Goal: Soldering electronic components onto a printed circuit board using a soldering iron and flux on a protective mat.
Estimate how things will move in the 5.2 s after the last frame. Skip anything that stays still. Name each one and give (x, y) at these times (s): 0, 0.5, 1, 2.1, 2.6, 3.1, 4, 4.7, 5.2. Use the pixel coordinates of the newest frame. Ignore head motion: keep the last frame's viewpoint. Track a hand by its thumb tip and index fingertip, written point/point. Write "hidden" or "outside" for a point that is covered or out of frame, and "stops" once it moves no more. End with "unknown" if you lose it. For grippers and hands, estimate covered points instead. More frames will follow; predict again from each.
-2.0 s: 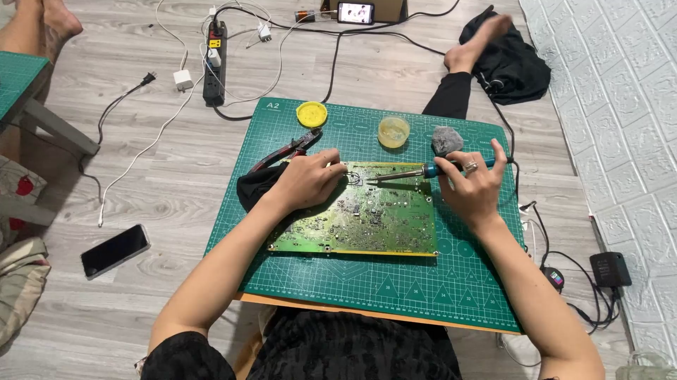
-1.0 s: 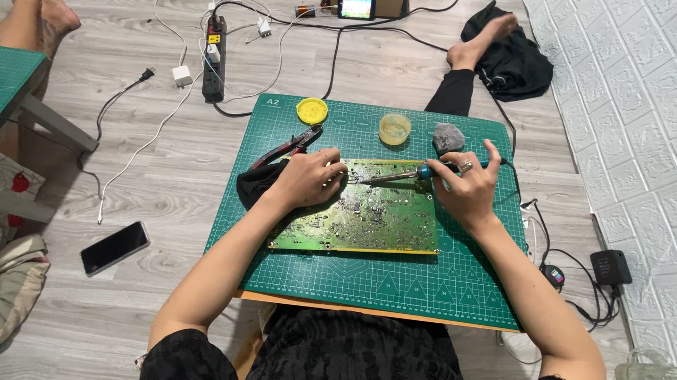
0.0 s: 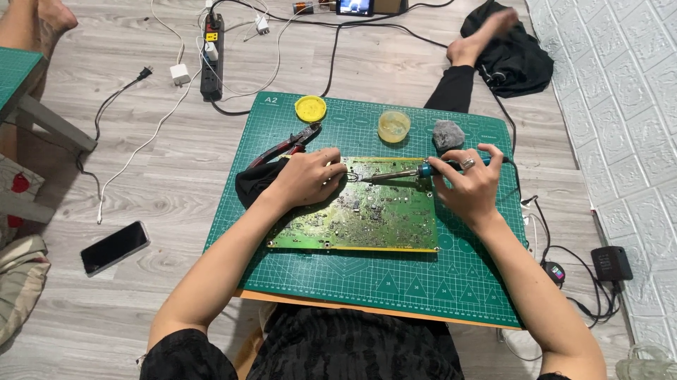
right hand: (439, 164)/(431, 160) (445, 163)/(437, 159) (447, 163)/(439, 159) (444, 165)/(436, 160) (443, 163)/(436, 159) (453, 154)/(440, 154) stops

